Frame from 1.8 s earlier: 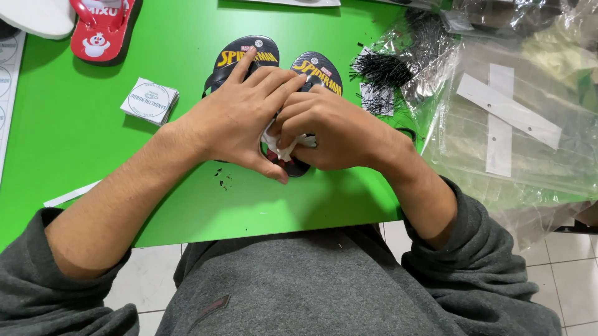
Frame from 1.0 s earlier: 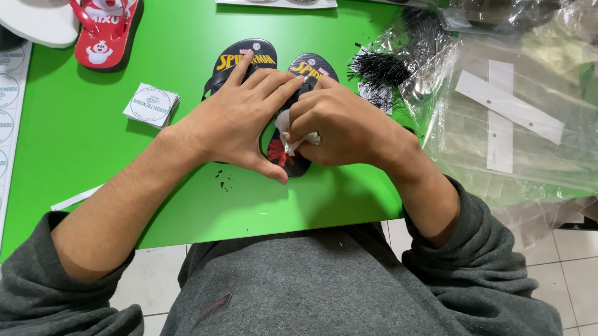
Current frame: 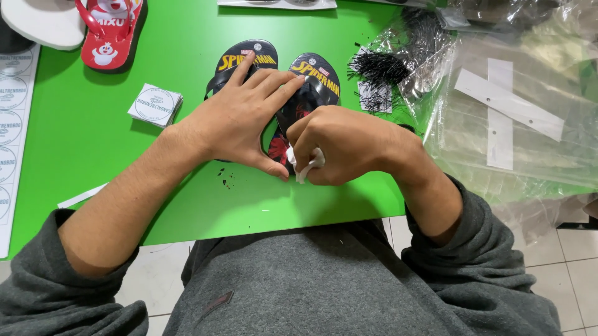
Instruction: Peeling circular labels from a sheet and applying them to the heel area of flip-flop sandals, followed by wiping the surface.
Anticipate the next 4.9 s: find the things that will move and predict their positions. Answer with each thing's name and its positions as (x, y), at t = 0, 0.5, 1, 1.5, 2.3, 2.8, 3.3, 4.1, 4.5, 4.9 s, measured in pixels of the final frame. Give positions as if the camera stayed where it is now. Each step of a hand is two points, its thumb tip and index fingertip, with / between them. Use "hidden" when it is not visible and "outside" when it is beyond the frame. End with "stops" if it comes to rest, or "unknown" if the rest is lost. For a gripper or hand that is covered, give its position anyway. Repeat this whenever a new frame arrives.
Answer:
crumpled white wiping cloth: (303, 161) (296, 114) (288, 120) (294, 119) (316, 123) (315, 80) (305, 68) (302, 68) (313, 61) (336, 113)
left hand: (286, 184)/(300, 79) (288, 183)/(302, 81) (288, 184)/(301, 77) (288, 182)/(299, 78) (288, 182)/(298, 77) (287, 182)/(299, 76) (287, 180)/(297, 78) (288, 180)/(298, 80) (288, 180)/(302, 94) (288, 180)/(300, 96)
right hand: (309, 169)/(306, 180) (306, 110)/(298, 117) (304, 120)/(307, 133) (312, 131)/(305, 144) (318, 130)/(314, 136) (328, 79)/(308, 70) (318, 72)/(302, 64) (311, 63)/(295, 62) (319, 60)/(307, 54) (336, 115)/(341, 116)

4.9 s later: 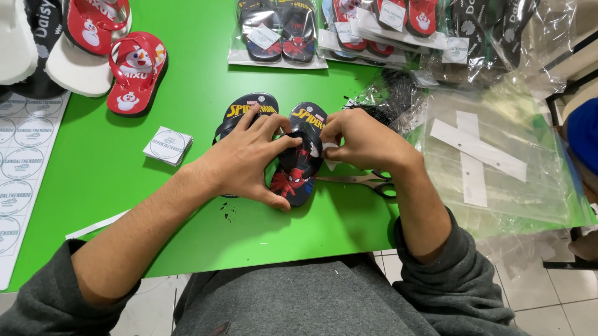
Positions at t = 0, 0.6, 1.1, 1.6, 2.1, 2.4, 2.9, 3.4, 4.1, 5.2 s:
crumpled white wiping cloth: (330, 154) (331, 153) (326, 130) (317, 113) (319, 141) (328, 160) (321, 136) (332, 137) (329, 168) (314, 152)
left hand: (287, 213)/(299, 139) (286, 213)/(299, 139) (287, 214)/(296, 138) (289, 212)/(292, 148) (290, 214)/(291, 148) (290, 213)/(291, 148) (296, 214)/(292, 146) (294, 215)/(292, 147) (295, 215)/(298, 145) (296, 214)/(301, 141)
right hand: (330, 155)/(334, 156) (322, 158)/(315, 156) (320, 134)/(312, 129) (320, 119)/(310, 113) (327, 141)/(320, 144) (332, 161)/(326, 165) (320, 131)/(314, 131) (329, 135)/(325, 135) (328, 168)/(326, 165) (320, 156)/(316, 155)

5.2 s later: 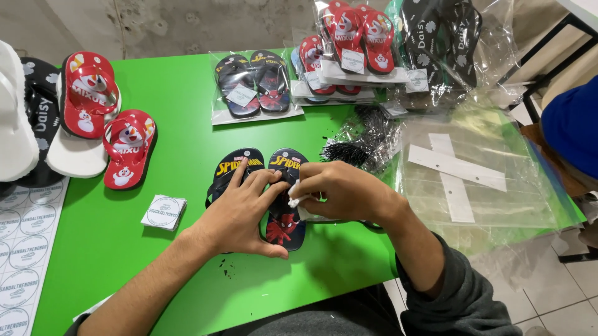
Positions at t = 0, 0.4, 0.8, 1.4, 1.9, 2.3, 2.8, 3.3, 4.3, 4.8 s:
crumpled white wiping cloth: (298, 197) (296, 200) (292, 192) (284, 175) (284, 177) (283, 199) (284, 205) (283, 206) (286, 241) (270, 200)
left hand: (290, 258)/(286, 186) (288, 258)/(284, 188) (289, 257)/(272, 196) (289, 263)/(276, 183) (288, 259)/(276, 174) (287, 260)/(276, 173) (288, 261)/(278, 174) (287, 260)/(277, 175) (288, 258)/(275, 172) (287, 261)/(274, 171)
right hand: (304, 200)/(300, 200) (302, 208)/(301, 209) (296, 196)/(286, 196) (285, 182)/(279, 177) (287, 189)/(284, 187) (289, 197)/(285, 196) (288, 203)/(283, 203) (287, 203)/(283, 202) (296, 247)/(279, 255) (280, 204)/(268, 211)

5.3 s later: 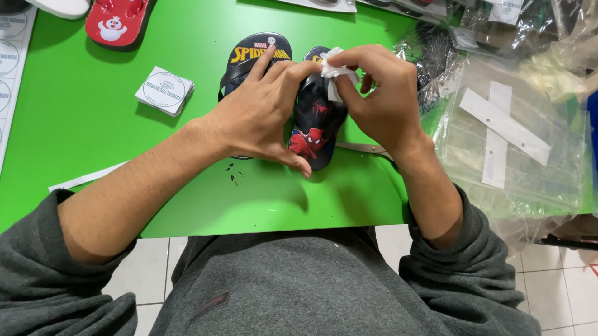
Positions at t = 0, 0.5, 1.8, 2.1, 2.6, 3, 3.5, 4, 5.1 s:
crumpled white wiping cloth: (335, 71) (319, 84) (297, 119) (311, 85) (313, 102) (301, 109) stops
left hand: (310, 180)/(316, 68) (305, 133)/(311, 66) (309, 139)/(314, 60) (309, 139)/(313, 57) (310, 140)/(314, 61) (308, 142)/(314, 62) (313, 140)/(315, 65) (308, 145)/(318, 65) (308, 141)/(316, 65)
right hand: (339, 71)/(329, 65) (329, 94)/(312, 79) (303, 120)/(296, 136) (317, 92)/(307, 87) (319, 100)/(314, 98) (307, 111)/(299, 112) (322, 118)/(309, 127) (318, 114)/(307, 119) (314, 107)/(312, 114)

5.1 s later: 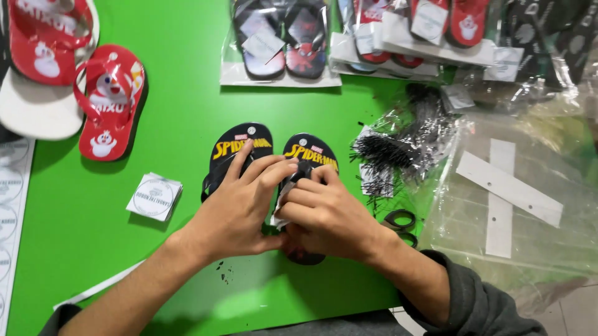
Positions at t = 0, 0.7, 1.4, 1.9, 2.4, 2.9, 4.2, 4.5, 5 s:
crumpled white wiping cloth: (281, 211) (293, 187) (300, 206) (304, 225) (303, 234) (291, 186) (296, 204) (295, 187) (275, 192)
black Spider-Man flip-flop: (235, 184) (235, 184) (235, 184) (235, 184) (235, 184) (235, 184) (239, 184) (255, 204) (259, 206)
black Spider-Man flip-flop: (307, 198) (303, 200) (303, 204) (306, 205) (306, 203) (303, 206) (320, 207) stops
left hand: (290, 232)/(293, 170) (291, 229)/(291, 155) (291, 233)/(295, 160) (291, 235)/(299, 165) (288, 237)/(299, 166) (291, 244)/(292, 165) (245, 155)/(225, 152) (262, 179)/(253, 166) (263, 178)/(252, 170)
right hand: (292, 210)/(289, 219) (296, 190)/(291, 188) (301, 207)/(295, 209) (300, 228)/(296, 231) (303, 239)/(297, 243) (298, 182)/(289, 186) (289, 203)/(283, 202) (284, 183)/(290, 172) (277, 201)/(271, 188)

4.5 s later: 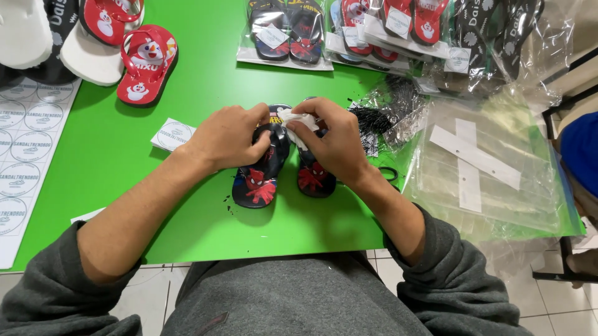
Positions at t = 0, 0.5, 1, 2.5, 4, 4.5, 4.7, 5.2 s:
crumpled white wiping cloth: (298, 126) (282, 133) (293, 134) (264, 147) (267, 164) (267, 175) (258, 173) (270, 165)
black Spider-Man flip-flop: (263, 157) (266, 159) (267, 160) (274, 165) stops
left hand: (269, 134)/(262, 126) (270, 134)/(260, 131) (269, 129)/(258, 136) (271, 106)/(266, 151) (270, 140)/(261, 148) (272, 141)/(261, 149) (268, 139)/(261, 147) (274, 142)/(261, 149)
right hand: (289, 122)/(295, 112) (283, 142)/(279, 130) (294, 133)/(291, 133) (261, 154)/(267, 152) (264, 170)/(260, 168) (265, 183)/(265, 180) (252, 184)/(252, 180) (266, 172)/(266, 170)

